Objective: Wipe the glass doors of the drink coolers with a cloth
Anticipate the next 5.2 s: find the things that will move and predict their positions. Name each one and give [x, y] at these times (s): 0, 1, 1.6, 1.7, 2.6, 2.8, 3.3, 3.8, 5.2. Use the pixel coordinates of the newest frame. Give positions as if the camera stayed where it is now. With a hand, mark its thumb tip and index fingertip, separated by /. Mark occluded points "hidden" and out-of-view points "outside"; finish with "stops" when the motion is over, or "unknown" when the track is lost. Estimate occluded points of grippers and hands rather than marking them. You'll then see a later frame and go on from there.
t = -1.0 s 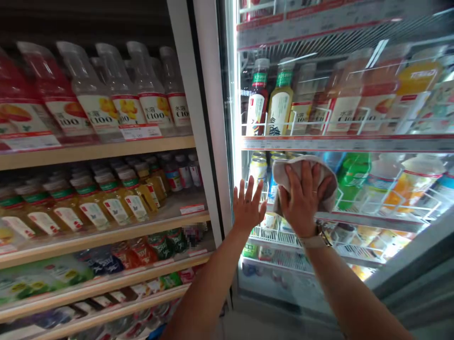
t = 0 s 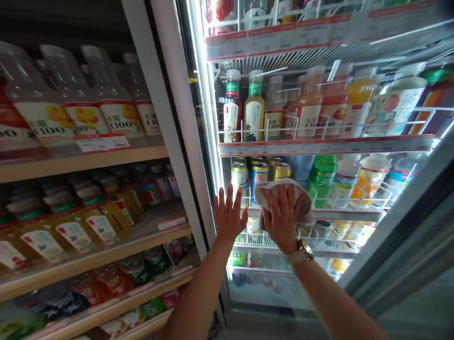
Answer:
light gray cleaning cloth: [284, 200] [271, 213] [319, 181] [308, 200] [309, 234] [318, 228] [321, 226] [359, 195] [349, 240]
left hand: [245, 207]/[239, 191] [244, 206]/[239, 190] [252, 206]/[246, 190] [268, 209]/[263, 193] [287, 214]/[283, 195] [287, 213]/[284, 195] [285, 213]/[283, 196] [286, 210]/[286, 193] [327, 206]/[330, 188]
right hand: [264, 208]/[262, 192] [259, 220]/[252, 206] [302, 189]/[300, 168] [296, 211]/[290, 194] [299, 242]/[294, 227] [308, 230]/[305, 214] [309, 231]/[310, 216] [340, 205]/[336, 187] [335, 244]/[329, 229]

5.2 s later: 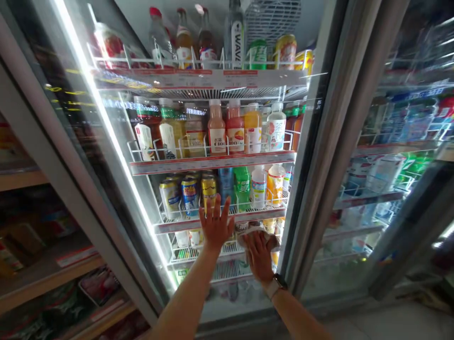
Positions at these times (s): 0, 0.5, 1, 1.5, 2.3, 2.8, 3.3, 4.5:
light gray cleaning cloth: [258, 240] [260, 214] [264, 216] [285, 217] [263, 209] [227, 215] [190, 219] [176, 232]
left hand: [233, 214]/[228, 200] [232, 214]/[228, 200] [232, 213]/[228, 200] [232, 213]/[228, 200] [233, 217]/[227, 200] [223, 230]/[226, 216] [181, 218]/[179, 199] [182, 236]/[175, 223]
right hand: [250, 246]/[243, 234] [249, 215]/[245, 200] [257, 221]/[253, 206] [272, 220]/[276, 205] [247, 213]/[258, 194] [226, 241]/[232, 212] [225, 212]/[219, 197] [223, 216]/[217, 204]

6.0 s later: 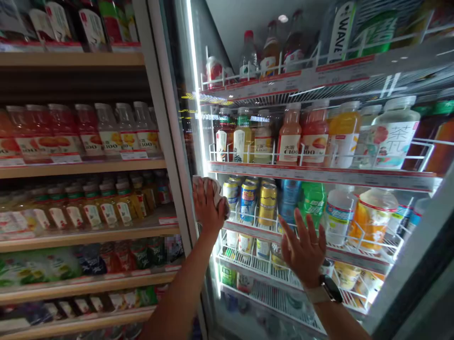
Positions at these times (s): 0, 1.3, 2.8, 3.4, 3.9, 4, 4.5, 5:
light gray cleaning cloth: [211, 196] [252, 240] [255, 253] [258, 211] [255, 236] [255, 216] [255, 251] [226, 184]
left hand: [220, 199]/[209, 183] [262, 241]/[275, 232] [264, 255]/[275, 244] [270, 220]/[274, 203] [268, 240]/[275, 228] [268, 224]/[275, 210] [261, 254]/[276, 247] [231, 193]/[228, 174]
right hand: [283, 235]/[282, 220] [285, 232]/[288, 212] [287, 233]/[286, 212] [288, 234]/[289, 214] [287, 233]/[288, 213] [287, 233]/[288, 213] [286, 233]/[287, 213] [287, 234]/[289, 216]

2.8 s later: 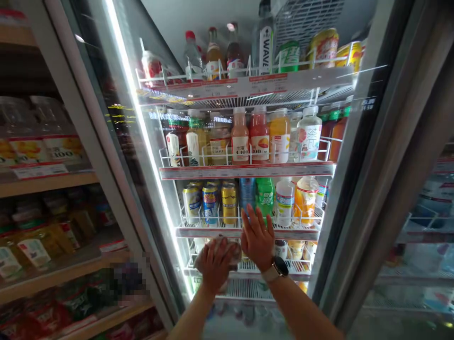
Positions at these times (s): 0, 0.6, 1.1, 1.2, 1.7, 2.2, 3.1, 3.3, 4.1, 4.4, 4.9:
light gray cleaning cloth: [218, 257] [215, 215] [217, 240] [213, 220] [219, 254] [178, 193] [145, 206] [158, 229] [160, 216] [177, 259] [192, 200]
left hand: [227, 255]/[235, 242] [228, 221]/[228, 204] [230, 240]/[234, 227] [227, 225]/[231, 210] [225, 255]/[237, 244] [187, 201]/[179, 182] [155, 205]/[134, 190] [167, 230]/[149, 219] [170, 217]/[154, 203] [182, 258]/[178, 244] [205, 203]/[202, 182]
right hand: [244, 229]/[241, 210] [245, 230]/[242, 212] [244, 229]/[242, 211] [244, 230]/[242, 211] [244, 229]/[241, 211] [244, 230]/[242, 214] [193, 222]/[182, 204] stops

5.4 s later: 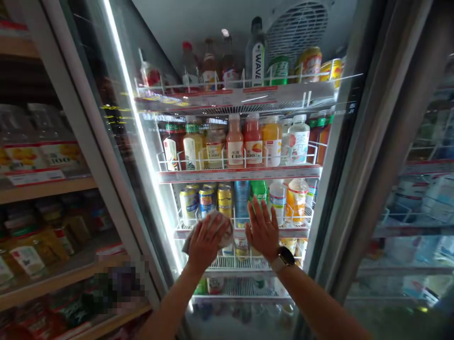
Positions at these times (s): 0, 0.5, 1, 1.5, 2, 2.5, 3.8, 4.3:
light gray cleaning cloth: [209, 233] [225, 222] [209, 200] [222, 244] [229, 180] [262, 238] [286, 197] [244, 194]
left hand: [217, 235]/[227, 222] [236, 226]/[244, 214] [216, 210]/[228, 197] [232, 243]/[242, 237] [244, 185]/[249, 167] [266, 238]/[282, 232] [297, 204]/[319, 191] [251, 201]/[267, 191]
right hand: [247, 222]/[249, 203] [250, 221]/[247, 202] [250, 221]/[249, 203] [250, 221]/[249, 202] [277, 215]/[278, 196] [296, 210]/[304, 193] [318, 213]/[331, 194] [310, 221]/[321, 204]

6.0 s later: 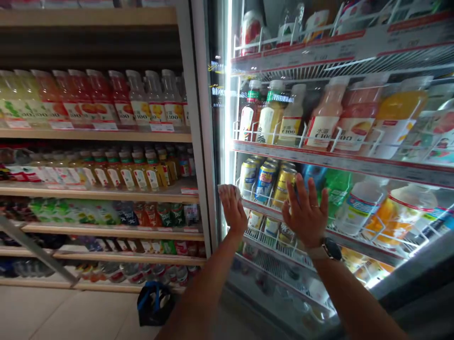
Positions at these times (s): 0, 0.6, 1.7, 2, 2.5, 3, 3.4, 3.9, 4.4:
light gray cleaning cloth: [231, 200] [226, 214] [225, 212] [243, 183] [257, 202] [259, 156] [252, 201] [256, 171] [252, 206]
left hand: [237, 201]/[230, 187] [232, 213]/[224, 200] [230, 216]/[232, 204] [252, 192]/[256, 177] [266, 210]/[277, 202] [267, 173]/[272, 154] [261, 209]/[271, 201] [261, 183]/[271, 170] [259, 212]/[271, 207]

